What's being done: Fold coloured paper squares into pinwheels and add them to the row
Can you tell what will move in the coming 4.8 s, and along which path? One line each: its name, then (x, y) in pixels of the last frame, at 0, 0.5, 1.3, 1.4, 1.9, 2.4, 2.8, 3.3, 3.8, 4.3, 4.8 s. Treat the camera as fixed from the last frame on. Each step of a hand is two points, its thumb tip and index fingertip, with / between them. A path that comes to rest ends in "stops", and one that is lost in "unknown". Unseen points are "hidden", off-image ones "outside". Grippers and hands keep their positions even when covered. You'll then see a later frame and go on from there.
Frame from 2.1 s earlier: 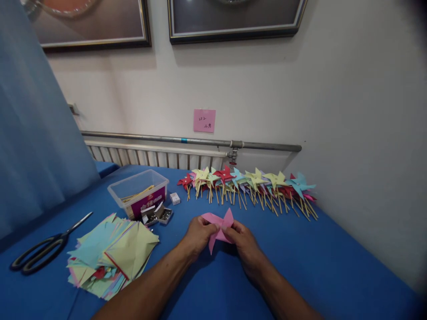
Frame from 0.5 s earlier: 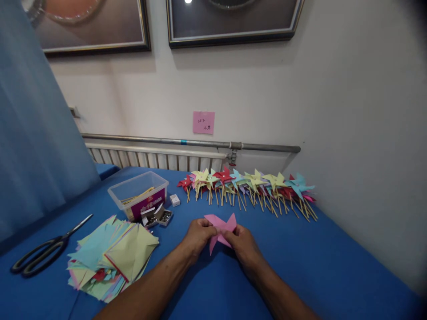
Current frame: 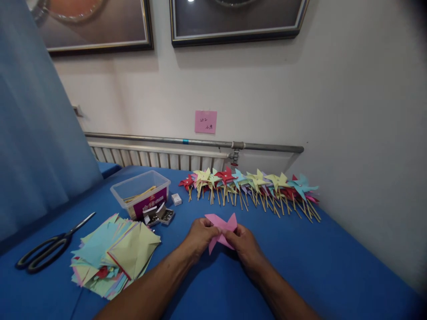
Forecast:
left hand: (222, 230)/(217, 232) (210, 216)/(207, 223) (167, 214)/(167, 216) (167, 214)/(167, 217) (167, 212)/(167, 214) (167, 212)/(168, 215) (166, 213)/(168, 215) (166, 213)/(167, 215) (166, 213)/(168, 215) (168, 213)/(168, 215) (185, 219)/(183, 224)

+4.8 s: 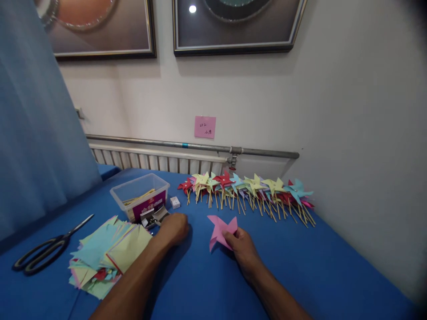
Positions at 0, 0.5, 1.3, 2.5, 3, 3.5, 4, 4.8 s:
left hand: (184, 222)/(182, 227) (178, 219)/(180, 222) (183, 224)/(183, 226) (195, 229)/(197, 232) (198, 233)/(198, 235) (194, 232)/(197, 234) (196, 238)/(198, 240) (197, 238)/(198, 242)

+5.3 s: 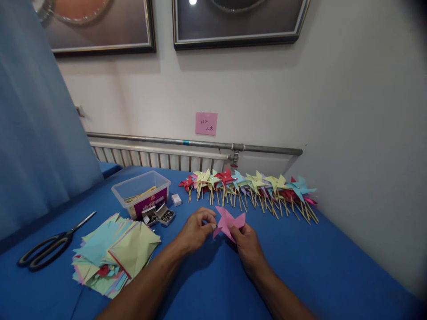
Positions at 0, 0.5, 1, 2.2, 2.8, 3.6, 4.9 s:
pink paper pinwheel: (228, 223) (224, 225) (224, 227) (223, 229) stops
small metal thumbtack: (215, 221) hidden hidden hidden hidden hidden (219, 231)
left hand: (213, 225)/(214, 227) (219, 228)/(219, 231) (219, 228)/(218, 233) (216, 230)/(217, 231) (217, 230)/(217, 230) (217, 230)/(217, 228) (221, 230)/(219, 229)
right hand: (227, 221)/(225, 223) (222, 224)/(221, 228) (221, 225)/(219, 229) (219, 226)/(219, 229) (220, 226)/(217, 227) (218, 227)/(216, 225) (219, 227)/(216, 223)

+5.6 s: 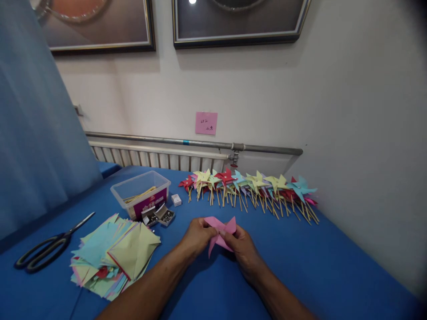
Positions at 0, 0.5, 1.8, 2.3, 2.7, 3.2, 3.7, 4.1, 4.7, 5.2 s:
pink paper pinwheel: (220, 233) (221, 233) (224, 229) (223, 229) (223, 231) (222, 231) (221, 231) (226, 227) stops
thin wooden stick: hidden hidden hidden hidden hidden hidden (153, 172) (205, 213) (212, 223) (213, 227)
left hand: (221, 231)/(222, 232) (220, 229)/(220, 230) (221, 228)/(215, 231) (214, 223)/(212, 227) (198, 209)/(199, 214) unknown
right hand: (218, 229)/(219, 229) (219, 230)/(218, 230) (222, 227)/(221, 225) (221, 227)/(220, 224) (220, 227)/(220, 227) (221, 228)/(222, 228) (220, 227)/(220, 228) (223, 225)/(222, 224) (225, 224)/(224, 222) (224, 223)/(225, 222)

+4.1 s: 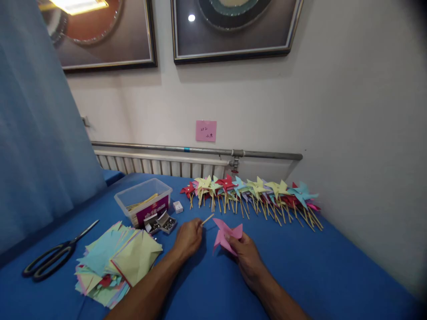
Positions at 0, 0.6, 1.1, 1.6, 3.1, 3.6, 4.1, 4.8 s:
thin wooden stick: (206, 220) (212, 231) (214, 235) (216, 237) (217, 240) stops
left hand: (200, 225)/(204, 229) (207, 233)/(211, 237) (211, 236)/(214, 242) (212, 237)/(214, 245) (214, 241)/(214, 247) stops

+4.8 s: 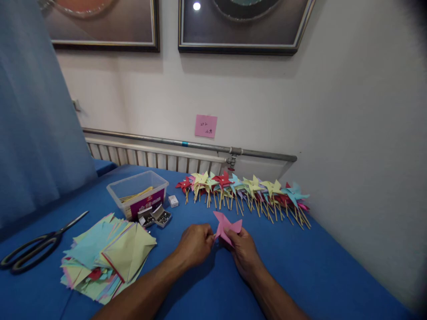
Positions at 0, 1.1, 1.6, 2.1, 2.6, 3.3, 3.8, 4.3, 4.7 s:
pink paper pinwheel: (226, 228) (229, 227) (234, 225) (229, 212) (223, 198) (225, 195) (236, 185) (243, 177) (243, 178)
thin wooden stick: (214, 236) (214, 239) (214, 235) (211, 228) (217, 224) (221, 219) (233, 210) (244, 194) (244, 195)
small metal thumbtack: hidden hidden hidden (228, 211) (223, 197) (225, 194) (236, 184) (243, 177) (243, 178)
left hand: (212, 236)/(212, 242) (204, 245)/(206, 247) (195, 240)/(198, 243) (198, 237)/(200, 240) (217, 238)/(212, 241) (219, 239)/(214, 243) (217, 242)/(217, 245) (217, 245)/(219, 249) (218, 246)/(219, 249)
right hand: (223, 226)/(225, 225) (227, 227)/(227, 225) (231, 224)/(233, 222) (242, 214)/(238, 218) (216, 233)/(217, 242) (218, 234)/(218, 240) (233, 220)/(231, 225) (247, 202)/(245, 205) (245, 202)/(245, 205)

